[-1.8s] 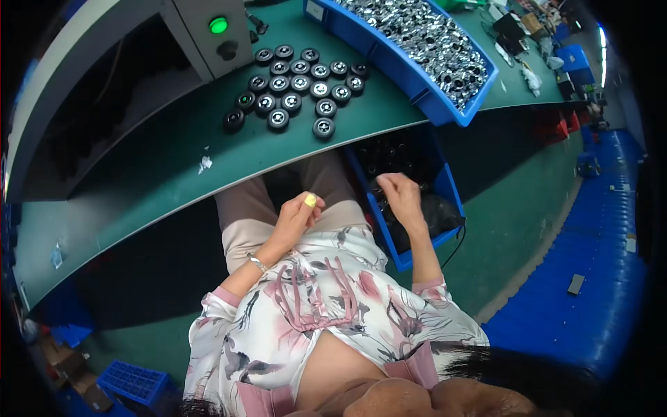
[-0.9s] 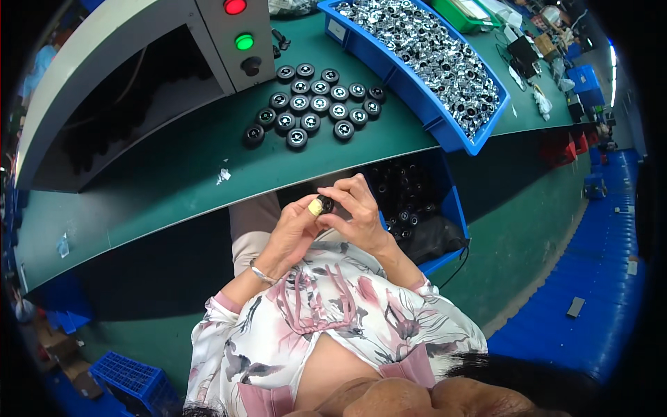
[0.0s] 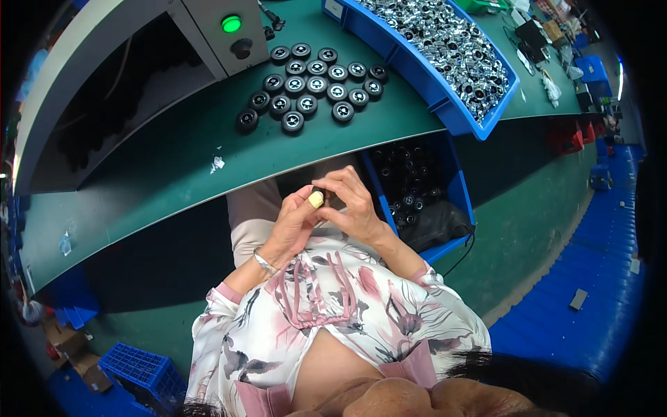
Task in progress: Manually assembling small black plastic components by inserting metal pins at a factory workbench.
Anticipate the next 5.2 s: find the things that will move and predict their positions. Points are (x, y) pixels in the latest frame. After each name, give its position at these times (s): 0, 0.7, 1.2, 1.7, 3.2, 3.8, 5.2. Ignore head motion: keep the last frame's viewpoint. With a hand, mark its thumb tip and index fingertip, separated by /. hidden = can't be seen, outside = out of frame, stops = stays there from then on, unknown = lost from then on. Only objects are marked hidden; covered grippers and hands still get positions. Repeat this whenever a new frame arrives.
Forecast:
black wheel with chrome hub: (321, 196) (319, 192) (318, 191) (321, 196) (351, 205) hidden hidden
black wheel with chrome hub: (343, 112) (343, 112) (343, 112) (343, 112) (343, 112) (346, 113) (318, 207)
left hand: (318, 194)/(328, 188) (313, 188)/(326, 190) (310, 191)/(322, 187) (304, 189)/(318, 192) (333, 207)/(338, 206) (320, 200)/(323, 195) (309, 203)/(323, 196)
right hand: (321, 207)/(322, 183) (321, 206)/(323, 183) (316, 204)/(318, 179) (311, 211)/(319, 186) (359, 197)/(356, 204) (341, 119)/(353, 102) (317, 221)/(317, 197)

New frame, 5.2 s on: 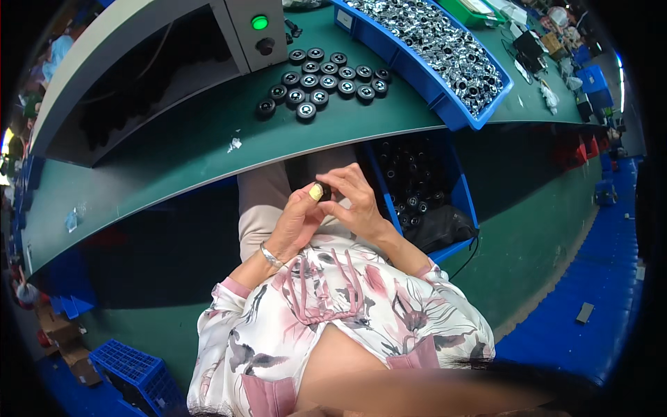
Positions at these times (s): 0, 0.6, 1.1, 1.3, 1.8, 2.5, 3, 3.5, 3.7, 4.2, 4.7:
black wheel with chrome hub: (305, 112) (305, 112) (305, 112) (305, 112) (305, 112) (305, 112) (301, 149) (311, 175) (316, 182) (319, 184) (325, 186)
left hand: (315, 187)/(328, 183) (328, 191)/(334, 183) (327, 194)/(323, 177) (325, 190)/(321, 179) (320, 178)/(328, 188) (329, 184)/(334, 183) (290, 168)/(306, 165) (294, 169)/(313, 167) (300, 176)/(315, 176) (312, 180)/(326, 179) (317, 182)/(330, 184)
right hand: (322, 206)/(323, 182) (332, 199)/(328, 175) (336, 192)/(333, 178) (332, 191)/(333, 181) (338, 182)/(335, 190) (372, 147)/(378, 133) (306, 159)/(305, 134) (315, 187)/(311, 163) (315, 195)/(316, 170) (317, 199)/(317, 174) (321, 200)/(321, 176)

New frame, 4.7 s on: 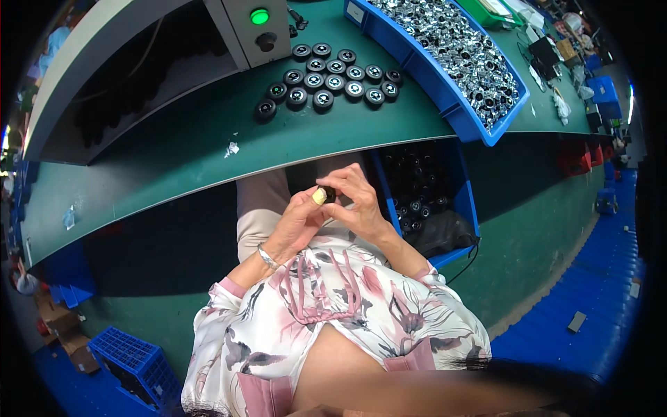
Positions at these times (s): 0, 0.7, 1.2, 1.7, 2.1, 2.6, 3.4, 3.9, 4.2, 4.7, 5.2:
black wheel with chrome hub: (327, 195) (337, 194) (363, 187) (345, 192) (398, 188) (352, 195) (349, 196) (348, 199) (345, 201) (345, 199) (348, 194)
left hand: (319, 190)/(332, 190) (334, 201)/(339, 186) (331, 198)/(336, 191) (336, 187)/(343, 186) (348, 193)/(360, 193) (347, 196)/(352, 193) (340, 194)/(345, 195) (341, 196)/(346, 196) (337, 196)/(343, 197) (338, 197)/(343, 198) (346, 204)/(348, 196)
right hand: (322, 208)/(324, 183) (338, 204)/(335, 182) (370, 193)/(355, 177) (340, 201)/(348, 179) (384, 197)/(395, 173) (356, 190)/(356, 182) (349, 209)/(350, 180) (354, 195)/(351, 191) (350, 195)/(347, 191) (346, 202)/(345, 193) (357, 191)/(351, 186)

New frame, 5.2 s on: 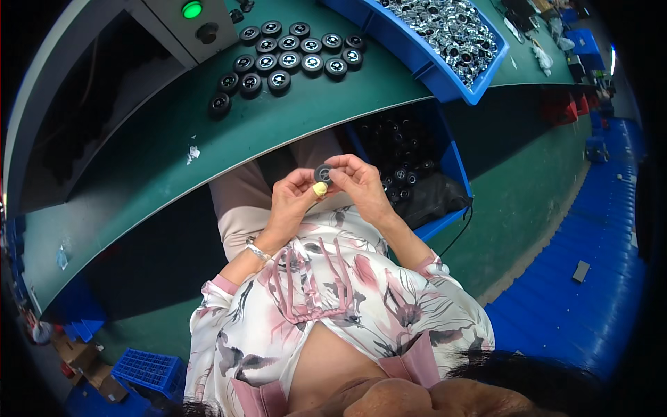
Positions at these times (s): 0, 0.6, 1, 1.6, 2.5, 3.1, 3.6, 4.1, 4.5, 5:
black wheel with chrome hub: (324, 175) (318, 167) (316, 92) (319, 83) stops
black wheel with chrome hub: hidden hidden hidden hidden (409, 161) (378, 166) (362, 168) (369, 165) (361, 160) (361, 162)
left hand: (324, 186)/(325, 176) (314, 175)/(320, 167) (314, 174)/(320, 163) (358, 177)/(360, 174) (393, 155)/(398, 160) (370, 155)/(379, 159) (353, 158)/(365, 163) (371, 174)/(375, 163) (363, 171)/(359, 152) (357, 174)/(362, 150)
right hand: (333, 170)/(326, 165) (324, 180)/(321, 149) (322, 112)/(332, 94) (414, 145)/(425, 143) (400, 168)/(411, 150) (368, 173)/(380, 156) (354, 175)/(363, 155) (360, 175)/(365, 155) (358, 172)/(362, 144) (363, 172)/(365, 150)

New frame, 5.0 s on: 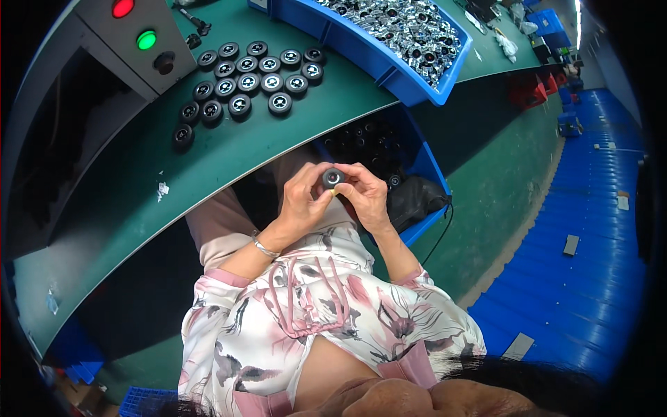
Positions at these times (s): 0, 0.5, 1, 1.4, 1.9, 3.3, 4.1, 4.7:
left hand: (330, 191)/(332, 166) (328, 184)/(336, 172) (325, 186)/(328, 177) (323, 185)/(325, 181) (323, 185)/(320, 174) (314, 182)/(323, 177) (328, 189)/(337, 184) (344, 196)/(331, 186)
right hand: (335, 188)/(335, 166) (335, 184)/(337, 160) (338, 171)/(334, 176) (336, 173)/(331, 179) (329, 178)/(325, 175) (322, 195)/(328, 174) (324, 201)/(331, 178) (334, 197)/(335, 175)

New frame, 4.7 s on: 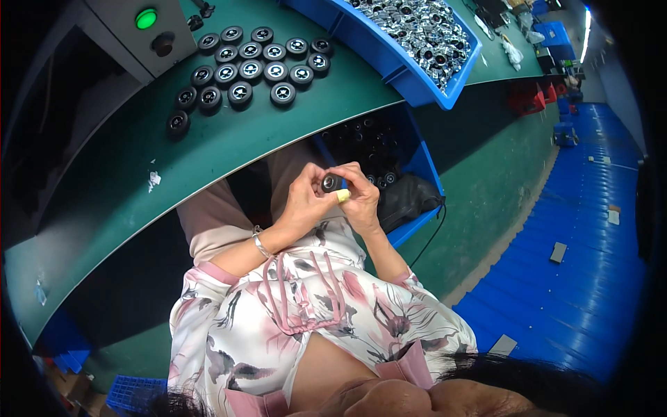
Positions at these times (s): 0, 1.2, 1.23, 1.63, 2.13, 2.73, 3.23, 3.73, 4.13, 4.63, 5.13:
left hand: (339, 193)/(327, 182) (322, 195)/(322, 187) (322, 195)/(322, 186) (318, 193)/(317, 185) (319, 193)/(319, 186) (314, 192)/(314, 185) (314, 191)/(313, 184) (314, 189)/(314, 182) (305, 174)/(313, 174) (311, 176)/(318, 180) (305, 171)/(312, 168)
right hand: (329, 192)/(331, 171) (398, 153)/(406, 146) (401, 151)/(408, 144) (373, 121)/(372, 112) (355, 125)/(355, 120) (365, 171)/(366, 155) (377, 135)/(379, 124) (361, 136)/(368, 129) (320, 183)/(330, 175) (399, 155)/(404, 152) (396, 156)/(400, 158)

